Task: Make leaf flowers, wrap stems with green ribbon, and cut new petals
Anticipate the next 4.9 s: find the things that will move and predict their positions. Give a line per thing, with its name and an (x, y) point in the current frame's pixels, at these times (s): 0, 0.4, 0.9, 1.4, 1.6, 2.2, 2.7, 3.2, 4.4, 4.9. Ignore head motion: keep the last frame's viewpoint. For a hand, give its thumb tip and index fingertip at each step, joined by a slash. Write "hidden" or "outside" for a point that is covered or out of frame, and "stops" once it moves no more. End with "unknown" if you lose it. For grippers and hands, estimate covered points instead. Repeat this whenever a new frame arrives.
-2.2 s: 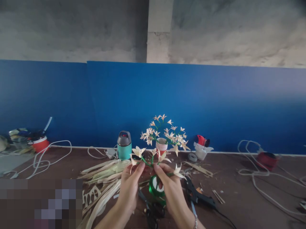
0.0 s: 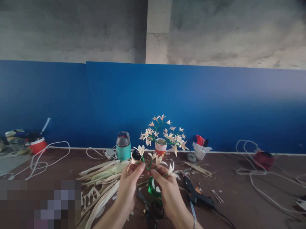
husk flower sprig with green stem: (151, 162) (150, 162) (146, 159) (147, 158) (144, 156) (146, 156) (166, 154) (165, 155) (159, 159) (157, 160)
left hand: (146, 164)/(144, 164) (145, 164)/(144, 167) (143, 161)/(141, 164) (148, 164)/(147, 168) (146, 162)/(145, 165) (148, 164)/(146, 167) (154, 173)/(154, 176) (155, 171)/(157, 182) (152, 169)/(153, 168) (150, 169)/(149, 170)
right hand: (151, 169)/(150, 166) (150, 170)/(149, 167) (144, 174)/(145, 166) (144, 175)/(144, 177) (143, 174)/(143, 172) (145, 172)/(144, 170) (157, 166)/(160, 168) (162, 166)/(161, 159) (166, 159)/(167, 164) (162, 161)/(163, 164)

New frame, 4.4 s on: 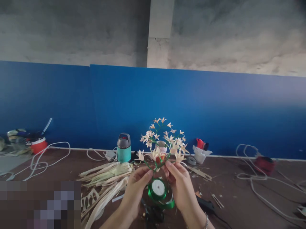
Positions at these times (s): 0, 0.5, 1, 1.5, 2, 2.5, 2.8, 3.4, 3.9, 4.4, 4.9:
husk flower sprig with green stem: (160, 162) (157, 163) (154, 164) (152, 166) (152, 167) (152, 166) (152, 165) (154, 165) (155, 165) (153, 161) (149, 161)
left hand: (153, 171)/(153, 170) (151, 171)/(150, 172) (148, 171)/(149, 172) (154, 170)/(152, 176) (150, 169)/(146, 176) (151, 170)/(150, 175) (150, 170)/(150, 177) (155, 172)/(152, 181) (156, 173)/(152, 183) (149, 169)/(151, 172) (147, 170)/(153, 168)
right hand: (166, 162)/(168, 167) (163, 163)/(164, 166) (157, 169)/(158, 176) (156, 170)/(158, 174) (154, 173)/(156, 173) (155, 173)/(156, 172) (155, 173)/(156, 174) (160, 166)/(159, 167) (161, 167)/(161, 169) (154, 172)/(152, 171) (144, 190)/(143, 193)

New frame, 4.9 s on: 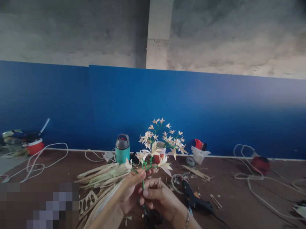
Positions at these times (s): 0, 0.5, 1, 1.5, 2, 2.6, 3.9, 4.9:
husk flower sprig with green stem: (148, 162) (162, 144) (164, 138) (159, 112) (162, 122) (163, 124) (162, 136) (164, 136)
left hand: (145, 171)/(152, 169) (151, 165)/(149, 159) (163, 140)/(161, 143) (163, 117)/(161, 117) (165, 126)/(164, 126) (166, 127)/(166, 128) (164, 143)/(164, 142) (168, 154)/(167, 159)
right hand: (143, 191)/(142, 195) (161, 165)/(160, 165) (173, 158)/(171, 154) (189, 154)/(186, 151) (188, 153)/(185, 151) stops

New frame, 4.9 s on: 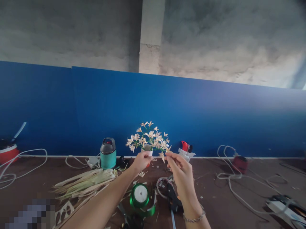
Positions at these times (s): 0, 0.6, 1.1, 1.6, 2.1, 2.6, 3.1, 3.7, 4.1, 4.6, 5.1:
green ribbon spool: (140, 195) (140, 195) (138, 194) (139, 190) (131, 183) (131, 180) (139, 185) (155, 172) (162, 168) (164, 169) (163, 171)
left hand: (153, 157)/(152, 162) (129, 170)/(127, 179) (126, 192)/(125, 198) (128, 194)/(126, 205) (127, 187)/(129, 177) (122, 182)/(125, 180) (106, 172)/(110, 177) (119, 178)/(119, 182) (132, 192)/(137, 187) (137, 203)/(142, 195) (100, 182)/(102, 184)
right hand: (167, 156)/(165, 154) (152, 170)/(149, 170) (145, 205)/(137, 180) (144, 201)/(140, 177) (138, 195)/(129, 170) (134, 179)/(136, 168) (141, 181)/(142, 168) (157, 169)/(157, 166) (167, 164)/(167, 163) (167, 163)/(169, 160) (150, 183)/(147, 181)

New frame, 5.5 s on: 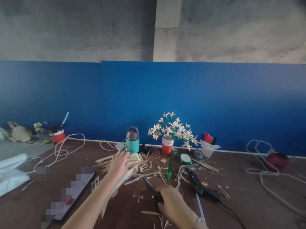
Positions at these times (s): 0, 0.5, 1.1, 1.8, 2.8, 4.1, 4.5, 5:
black scissors: (155, 194) (163, 181) (179, 210) (170, 183) (167, 185) (176, 180) (175, 180) (172, 183)
dried corn husk: hidden hidden (134, 165) (147, 174) (152, 170) (148, 171) (147, 172) (145, 170)
left hand: (126, 162)/(130, 161) (128, 172)/(129, 173) (139, 165)/(142, 166) (148, 177)/(151, 181) (155, 179)/(158, 180) (148, 171)/(151, 169) (148, 172)/(149, 165) (144, 174)/(146, 167)
right hand: (163, 206)/(157, 196) (164, 187)/(160, 176) (179, 212)/(170, 210) (171, 184)/(166, 183) (157, 186)/(161, 177) (167, 179)/(170, 173) (167, 182)/(168, 173) (162, 182)/(166, 176)

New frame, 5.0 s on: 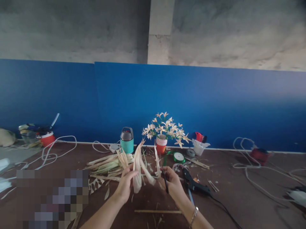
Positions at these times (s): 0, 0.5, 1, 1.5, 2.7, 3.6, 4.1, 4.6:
black scissors: (164, 178) (159, 182) (164, 178) (157, 184) (144, 202) (155, 186) (155, 188) (155, 190)
dried corn husk: (139, 169) (146, 175) (146, 169) (149, 171) hidden (133, 195) (126, 195) (123, 198)
left hand: (138, 172)/(140, 166) (144, 175)/(148, 169) (147, 172)/(148, 167) (150, 174)/(147, 177) unknown
right hand: (156, 179)/(160, 173) (150, 188)/(154, 180) (154, 179)/(158, 172) (149, 189)/(153, 179) (157, 202)/(142, 194) (152, 192)/(149, 189) (153, 194)/(150, 197) (152, 196)/(151, 201)

